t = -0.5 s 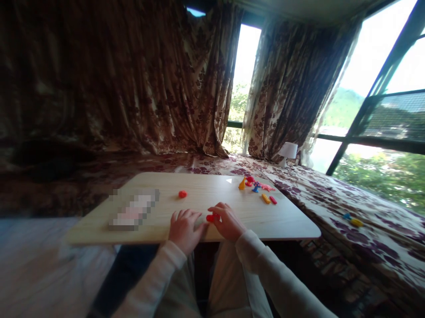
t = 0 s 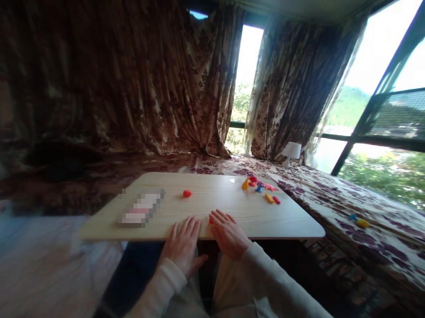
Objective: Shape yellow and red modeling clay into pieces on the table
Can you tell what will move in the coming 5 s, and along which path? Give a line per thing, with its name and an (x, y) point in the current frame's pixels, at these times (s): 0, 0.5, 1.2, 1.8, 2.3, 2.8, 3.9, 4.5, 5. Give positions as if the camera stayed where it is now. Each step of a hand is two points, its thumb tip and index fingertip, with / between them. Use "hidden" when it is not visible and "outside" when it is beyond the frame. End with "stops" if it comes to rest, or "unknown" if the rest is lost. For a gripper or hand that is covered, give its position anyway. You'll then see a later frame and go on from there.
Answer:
red clay roll: (212, 222) hidden hidden (211, 228) (210, 223) hidden (213, 222) (211, 213) (213, 210)
left hand: (200, 253)/(200, 221) (199, 251)/(201, 221) (198, 251)/(201, 221) (199, 250)/(201, 220) (198, 250)/(200, 220) (198, 249)/(200, 220) (208, 226)/(206, 215) (212, 212)/(212, 214) (221, 212)/(215, 212)
right hand: (213, 227)/(208, 215) (212, 237)/(207, 221) (209, 234)/(207, 218) (212, 243)/(207, 224) (210, 231)/(206, 216) (206, 211)/(204, 203) (222, 229)/(210, 207) (215, 222)/(213, 220) (215, 222)/(214, 222)

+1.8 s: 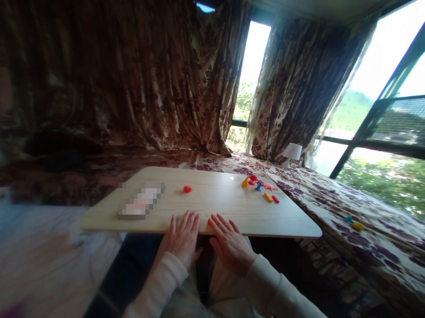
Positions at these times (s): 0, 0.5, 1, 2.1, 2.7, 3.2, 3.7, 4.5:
red clay roll: (211, 223) (209, 219) hidden (212, 218) (210, 208) (213, 206) (214, 209) hidden
left hand: (197, 244)/(200, 216) (196, 244)/(199, 215) (196, 243)/(200, 215) (207, 221)/(206, 210) (212, 208)/(211, 209) (221, 208)/(215, 208) (218, 210)/(213, 210) (213, 213)/(213, 214)
right hand: (211, 238)/(207, 219) (209, 226)/(205, 211) (206, 207)/(204, 199) (221, 225)/(209, 203) (214, 218)/(213, 216) (214, 217)/(213, 217) (225, 207)/(216, 200) (212, 208)/(206, 199)

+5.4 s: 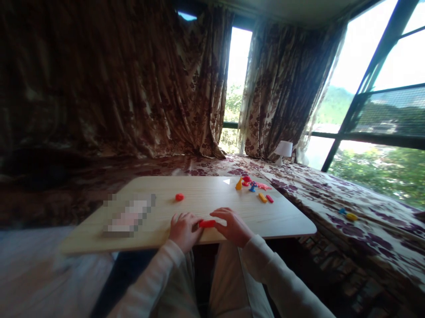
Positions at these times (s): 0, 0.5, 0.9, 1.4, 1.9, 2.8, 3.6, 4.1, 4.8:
left hand: (202, 226)/(204, 221) (203, 227)/(202, 225) (206, 221)/(207, 218) (208, 221)/(208, 221) (207, 220)/(206, 219) (201, 224)/(203, 220) stops
right hand: (214, 225)/(208, 219) (212, 227)/(207, 224) (224, 220)/(208, 213) (220, 226)/(201, 213) (222, 229)/(202, 210) (213, 220)/(209, 215) (208, 219)/(207, 219) stops

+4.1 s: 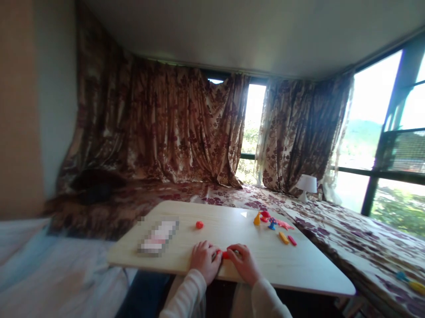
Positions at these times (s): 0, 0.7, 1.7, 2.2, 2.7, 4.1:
red clay roll: (224, 255) (225, 255) (224, 256) (222, 255) (219, 254) (215, 258)
left hand: (220, 252)/(219, 253) (219, 253)/(221, 252) (223, 256)/(219, 253) (215, 255)/(214, 246) (212, 290)/(206, 251) (200, 289)/(205, 253)
right hand: (228, 249)/(226, 253) (227, 248)/(226, 253) (232, 254)/(227, 252) (228, 258)/(218, 247) (219, 258)/(215, 246) (212, 268)/(213, 249)

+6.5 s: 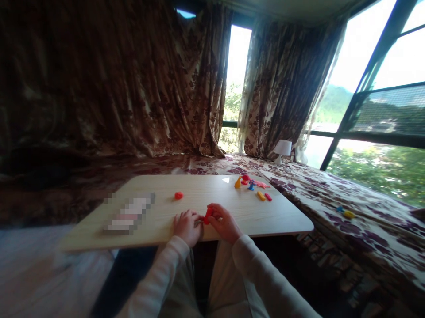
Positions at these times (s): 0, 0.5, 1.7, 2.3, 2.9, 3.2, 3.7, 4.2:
right hand: (209, 218)/(207, 208) (208, 219)/(206, 210) (220, 222)/(203, 207) (219, 219)/(200, 207) (219, 211)/(211, 204) (213, 210)/(209, 208) (211, 210)/(208, 208) (206, 216)/(205, 216)

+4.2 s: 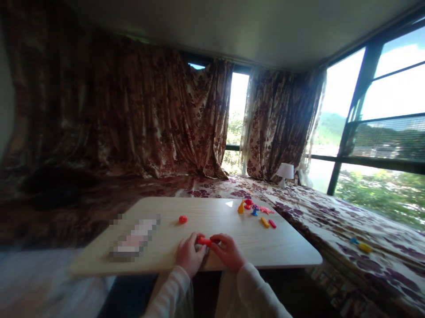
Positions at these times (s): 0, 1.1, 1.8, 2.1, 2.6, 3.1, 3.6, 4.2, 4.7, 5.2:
red clay roll: (205, 241) (208, 243) (205, 249) (203, 238) (201, 242) (200, 248) (202, 252) (199, 248) (213, 231) (215, 235)
left hand: (205, 243)/(203, 238) (206, 243)/(202, 238) (191, 258)/(189, 246) (190, 259)/(188, 246) (191, 261)/(189, 247) (191, 262)/(188, 247) (192, 264)/(189, 247) (193, 263)/(188, 247) (193, 230)/(194, 227) (209, 234)/(207, 232)
right hand: (210, 241)/(209, 241) (220, 248)/(207, 239) (213, 262)/(206, 246) (206, 239)/(204, 231) (198, 239)/(197, 242) (200, 254)/(198, 240) (203, 266)/(201, 245) (200, 256)/(197, 239) (209, 232)/(206, 230) (213, 237)/(213, 227)

